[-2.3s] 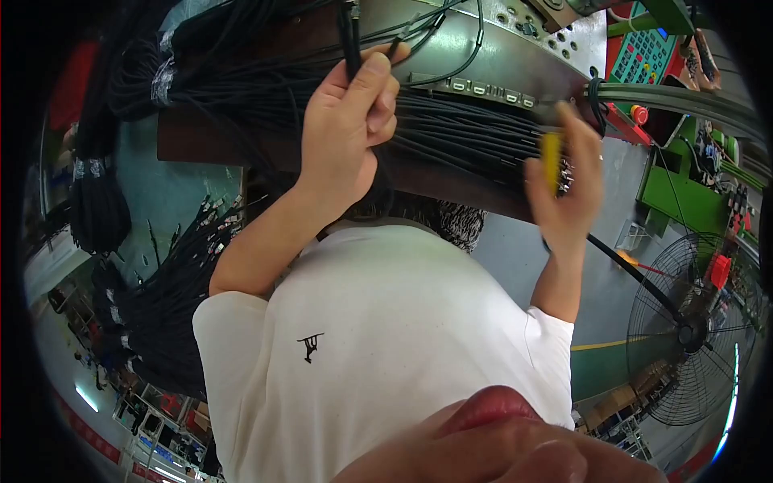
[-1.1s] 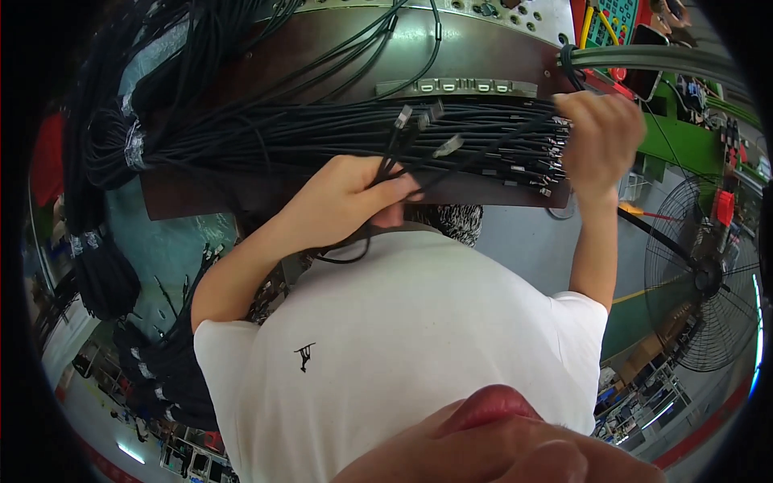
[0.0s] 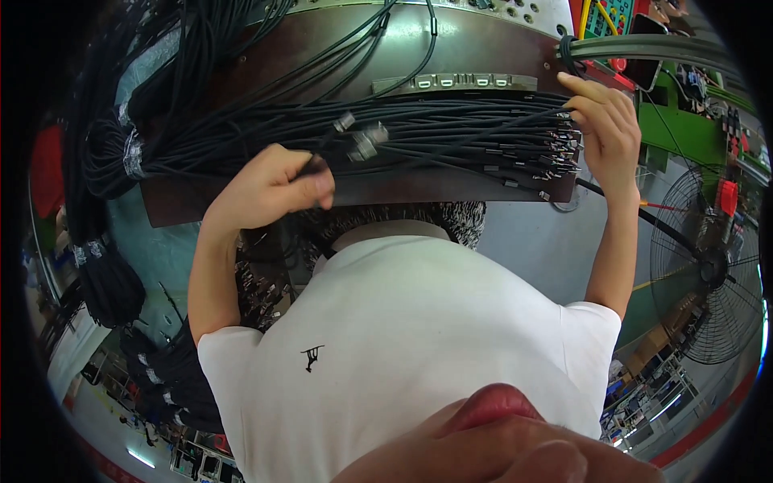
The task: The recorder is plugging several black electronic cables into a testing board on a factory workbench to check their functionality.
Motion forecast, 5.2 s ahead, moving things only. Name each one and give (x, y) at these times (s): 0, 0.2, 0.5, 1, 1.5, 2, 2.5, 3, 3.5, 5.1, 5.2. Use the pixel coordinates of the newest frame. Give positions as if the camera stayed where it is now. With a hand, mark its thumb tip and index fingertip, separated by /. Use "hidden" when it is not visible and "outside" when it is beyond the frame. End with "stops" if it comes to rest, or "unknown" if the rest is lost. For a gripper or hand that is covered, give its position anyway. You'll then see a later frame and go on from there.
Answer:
bunch of four black cables: (372, 36) (372, 36) (372, 36) (372, 36) (372, 36) (372, 36) (372, 36) (372, 36) (372, 36) (378, 11) (376, 1)
bunch of four black cables: (320, 163) (424, 129) (387, 108) (380, 99) (403, 125) (414, 104) (415, 103) (437, 111) (459, 111) (461, 126) (461, 126)
left hand: (329, 185)/(322, 198) (426, 138)/(437, 157) (407, 115)/(429, 148) (382, 101)/(418, 124) (415, 145)/(429, 122) (410, 105)/(435, 120) (405, 105)/(434, 120) (418, 100)/(444, 94) (445, 104)/(462, 131) outside outside/(386, 9)
right hand: (572, 107)/(574, 103) (458, 134)/(458, 121) (450, 105)/(456, 93) (446, 99)/(439, 89) (488, 73)/(472, 56) (465, 95)/(448, 83) (465, 94)/(448, 85) (492, 89)/(488, 81) (508, 89)/(492, 73) outside outside

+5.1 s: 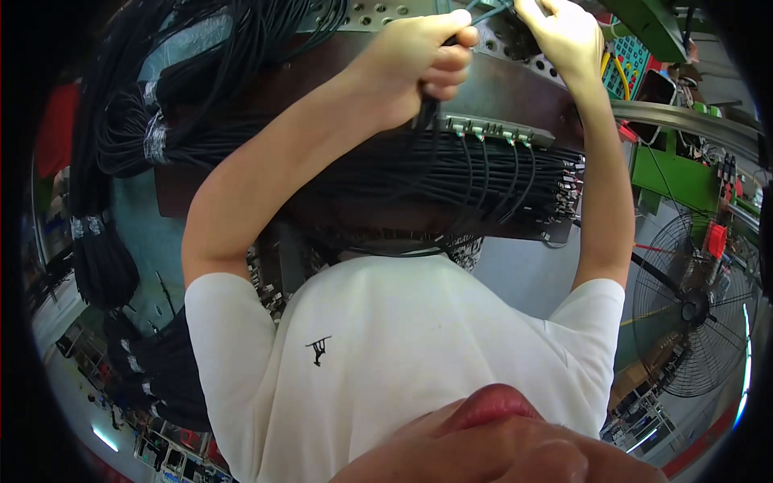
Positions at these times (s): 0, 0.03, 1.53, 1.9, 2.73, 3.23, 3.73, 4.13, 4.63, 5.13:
bunch of four black cables: (493, 171) (493, 171) (446, 51) (450, 49) (432, 54) stops
left hand: (455, 24)/(472, 49) (445, 29)/(453, 55) outside outside (301, 228)/(298, 216) (293, 204)/(294, 192) (305, 195)/(302, 181) (320, 204)/(311, 191) (324, 204)/(317, 189) (335, 225)/(324, 210)
right hand: outside/(521, 0) (517, 3)/(521, 7) outside outside (537, 234)/(548, 218) (511, 220)/(517, 205) (518, 215)/(524, 209) (450, 330)/(452, 329) (471, 357)/(473, 357) (494, 312)/(508, 307)

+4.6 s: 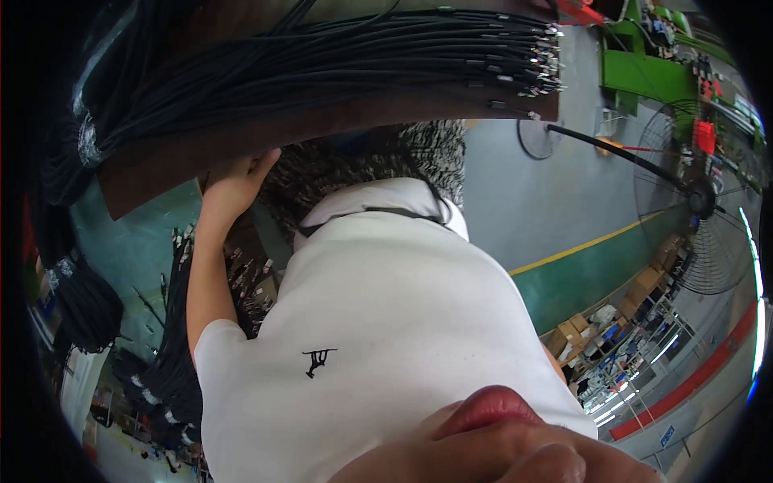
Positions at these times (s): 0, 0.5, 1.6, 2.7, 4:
bunch of four black cables: hidden hidden hidden (490, 16) (406, 31)
left hand: (273, 152)/(263, 141) (292, 172)/(278, 161) (330, 84)/(290, 18) (483, 22)/(452, 37) (415, 39)/(436, 46)
right hand: (485, 280)/(486, 281) (497, 218)/(511, 210) outside (472, 162)/(474, 158) outside

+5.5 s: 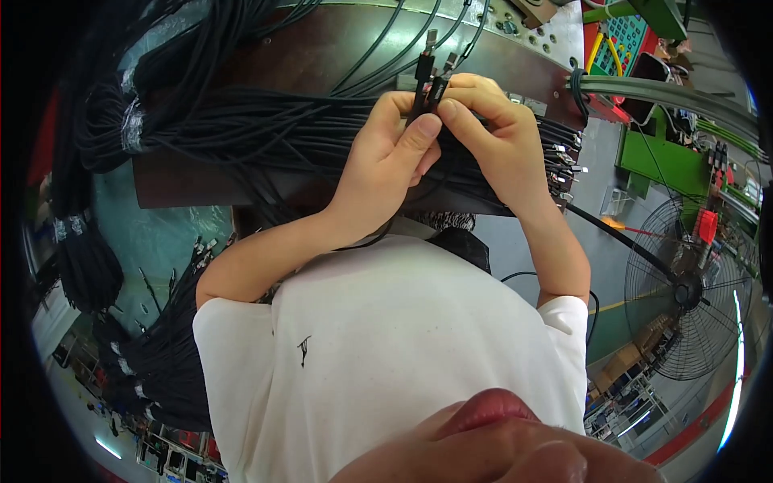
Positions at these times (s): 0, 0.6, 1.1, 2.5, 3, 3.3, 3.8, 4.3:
bunch of four black cables: (428, 103) (418, 93) (434, 107) (466, 135) (496, 153) (533, 149) (523, 156) (520, 138)
left hand: (437, 115)/(440, 114) (420, 97)/(436, 98) (437, 103)/(462, 123) (466, 105)/(494, 140) (515, 138)/(508, 174) (522, 203)/(513, 150) (510, 226)/(490, 180) (514, 164)/(492, 148)
right hand: (440, 106)/(437, 107) (461, 108)/(459, 91) (478, 93)/(477, 85) (499, 100)/(500, 93) (533, 122)/(524, 102) (527, 110)/(530, 98) (550, 123)/(561, 116) (514, 108)/(517, 100)

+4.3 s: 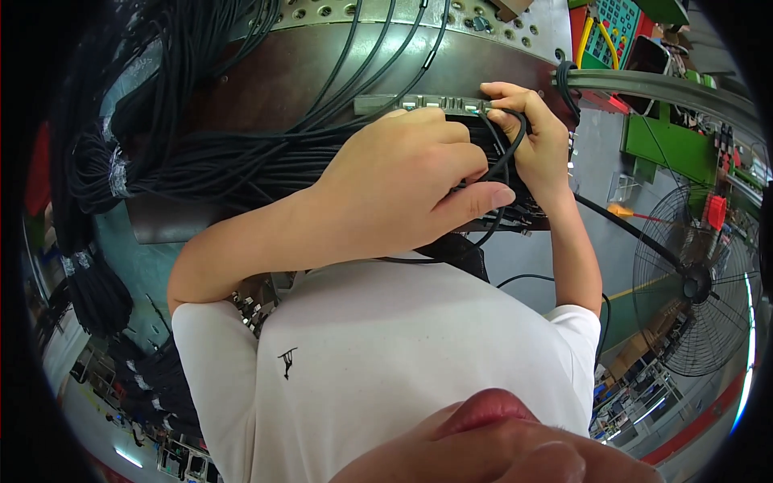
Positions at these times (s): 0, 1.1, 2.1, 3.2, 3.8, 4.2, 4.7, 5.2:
slotted metal fixture bar: (437, 105) (437, 105) (403, 12) hidden hidden hidden hidden hidden
bunch of four black cables: (498, 151) (452, 167) (426, 103) (393, 15) (331, 34) stops
left hand: (485, 187)/(461, 169) (414, 3)/(447, 36) (464, 121)/(480, 154) outside (242, 127)/(280, 87) (272, 209)/(267, 192) (266, 203)/(264, 193) (317, 252)/(311, 235)
right hand: (495, 112)/(498, 103) outside (438, 35)/(434, 7) outside (597, 155)/(597, 129) (501, 214)/(503, 200) (501, 202)/(499, 192) (501, 273)/(504, 257)

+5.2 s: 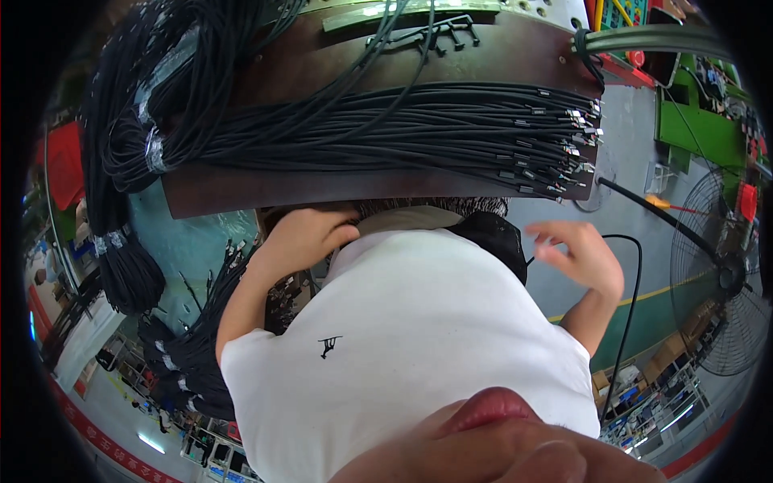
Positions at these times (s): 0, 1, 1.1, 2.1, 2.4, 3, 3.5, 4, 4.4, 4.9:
slotted metal fixture bar: (408, 13) (408, 13) (408, 13) (437, 17) (437, 54) (427, 54) stops
bunch of four black cables: hidden hidden hidden (561, 96) (501, 144) (455, 119) (404, 100) (382, 80) (390, 95) (413, 92)
large tied bundle of black cables: (348, 130) (362, 67) (360, 66) (312, 120) stops
left hand: (352, 227)/(346, 212) (304, 95)/(298, 48) (299, 99)/(295, 54) (565, 105)/(543, 119) (494, 159)/(503, 176) (469, 123)/(488, 141) (407, 102)/(439, 114) (366, 80)/(396, 96) (362, 84)/(406, 82) (401, 82)/(435, 113)
right hand: (539, 249)/(541, 233) (535, 145)/(573, 89) (525, 144)/(553, 86) (469, 22)/(455, 13) (481, 45)/(464, 30) (468, 69)/(465, 71) (444, 86)/(427, 64) (432, 57)/(424, 45) (466, 46)/(463, 35) (463, 57)/(448, 42)

